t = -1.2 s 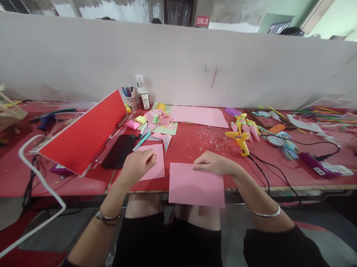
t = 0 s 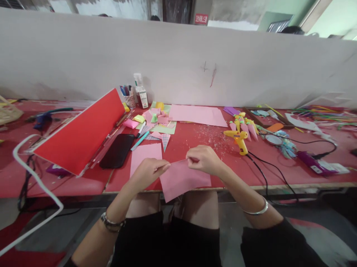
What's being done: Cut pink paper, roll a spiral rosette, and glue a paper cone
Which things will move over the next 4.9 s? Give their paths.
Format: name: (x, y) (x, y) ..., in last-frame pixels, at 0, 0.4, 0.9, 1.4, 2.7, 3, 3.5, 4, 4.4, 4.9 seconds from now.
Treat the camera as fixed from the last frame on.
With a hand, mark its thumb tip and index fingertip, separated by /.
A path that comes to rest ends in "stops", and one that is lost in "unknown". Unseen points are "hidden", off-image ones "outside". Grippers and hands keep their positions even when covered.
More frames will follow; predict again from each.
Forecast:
folded pink paper sheet: (184, 179) (181, 177) (179, 179) (176, 186) (182, 178) (171, 173) (180, 156) (175, 162) (172, 168) (175, 167)
left hand: (170, 164)/(161, 175) (168, 165)/(163, 175) (167, 164)/(165, 171) (179, 162)/(174, 168) (173, 162)/(165, 173) (160, 160)/(157, 169) (151, 157)/(156, 152) (169, 155)/(166, 163) (178, 156)/(171, 165) (182, 159)/(168, 165)
right hand: (192, 160)/(192, 164) (202, 154)/(201, 158) (192, 160)/(193, 164) (181, 163)/(182, 168) (191, 162)/(192, 167) (206, 151)/(205, 156) (195, 147)/(198, 156) (187, 151)/(189, 148) (167, 176)/(172, 165) (171, 175)/(171, 167)

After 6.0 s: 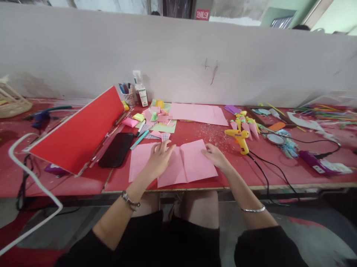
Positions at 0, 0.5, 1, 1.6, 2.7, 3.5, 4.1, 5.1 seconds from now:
folded pink paper sheet: (186, 163) (186, 165) (186, 166) (197, 167) (212, 171) (206, 174) (191, 167) (188, 164)
pink paper half-sheet: hidden hidden hidden (173, 166) (172, 169) (151, 158) (151, 154) (151, 154)
flat pink paper sheet: (144, 161) (144, 161) (144, 161) (144, 161) (144, 161) (139, 160) (139, 155) (139, 155)
left hand: (165, 157)/(174, 147) (178, 154)/(180, 148) (178, 154)/(180, 148) (181, 164)/(183, 154) (176, 192)/(188, 178) (151, 174)/(154, 162) (178, 175)/(181, 159) (185, 181)/(183, 156)
right hand: (201, 152)/(201, 151) (203, 157)/(203, 148) (205, 162)/(205, 152) (205, 170)/(209, 156) (222, 175)/(217, 174) (215, 176)/(211, 176) (206, 170)/(194, 166) (187, 163)/(190, 165)

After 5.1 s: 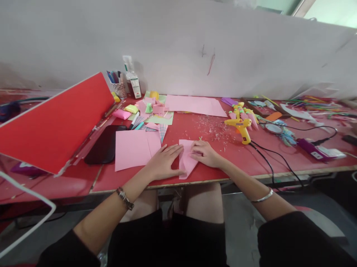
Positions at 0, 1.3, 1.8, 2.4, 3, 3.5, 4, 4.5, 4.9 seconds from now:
left hand: (187, 174)/(184, 149) (185, 169)/(182, 146) (185, 170)/(181, 146) (185, 170)/(182, 145) (184, 172)/(186, 151) (182, 176)/(188, 160) (181, 178)/(186, 158) unknown
right hand: (189, 155)/(191, 157) (186, 150)/(190, 153) (186, 150)/(190, 153) (186, 149)/(189, 153) (187, 149)/(190, 153) (187, 149)/(189, 152) (189, 178)/(181, 171) (204, 165)/(198, 160) (210, 156)/(205, 148)

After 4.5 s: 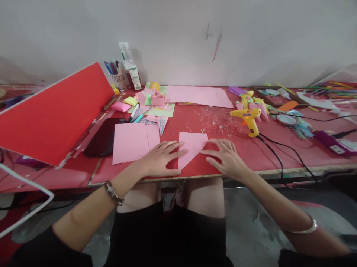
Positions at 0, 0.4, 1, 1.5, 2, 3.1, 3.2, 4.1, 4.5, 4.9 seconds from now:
folded pink paper sheet: (190, 147) (191, 148) (194, 154) (193, 154) (192, 163) (191, 155) stops
right hand: (205, 158)/(198, 153) (212, 150)/(207, 141) (202, 178)/(198, 162) (199, 174)/(196, 171) (199, 171)/(192, 171) (195, 159)/(206, 164) (195, 159)/(207, 163) (197, 158)/(199, 152) (186, 183)/(183, 164) (205, 177)/(200, 164)

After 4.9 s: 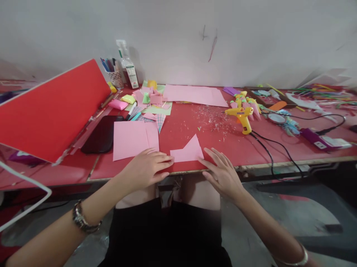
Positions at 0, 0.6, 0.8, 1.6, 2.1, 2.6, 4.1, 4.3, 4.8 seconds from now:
folded pink paper sheet: (189, 151) (188, 151) (188, 151) (198, 152) (197, 154) (195, 154) stops
small pink paper strip: hidden hidden hidden hidden hidden (201, 150) (207, 151) (209, 151) (219, 153)
left hand: (168, 173)/(173, 164) (169, 171)/(175, 164) (174, 166)/(178, 159) (187, 152)/(185, 146) (187, 152)/(187, 143) stops
right hand: (203, 171)/(197, 159) (194, 159)/(187, 143) (196, 154)/(185, 146) (198, 137)/(193, 141) (196, 143)/(193, 144) (200, 145)/(198, 142) (213, 155)/(209, 156) (214, 156)/(210, 159) (223, 157)/(218, 160)

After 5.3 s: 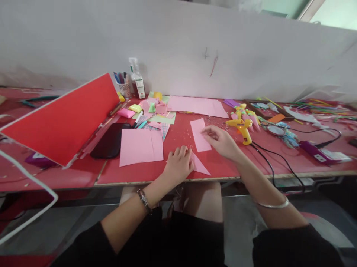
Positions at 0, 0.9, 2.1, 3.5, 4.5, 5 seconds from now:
folded pink paper sheet: (196, 165) (192, 162) (188, 162) stops
small pink paper strip: (200, 135) (164, 103) hidden hidden hidden hidden
bag of green clay: (152, 108) (152, 108) hidden (178, 131) (177, 135) (179, 134)
right hand: (204, 137)/(200, 135) (167, 102)/(165, 96) (183, 134)/(181, 134) (183, 123)/(187, 132) (183, 130)/(187, 135) (183, 125)/(186, 133)

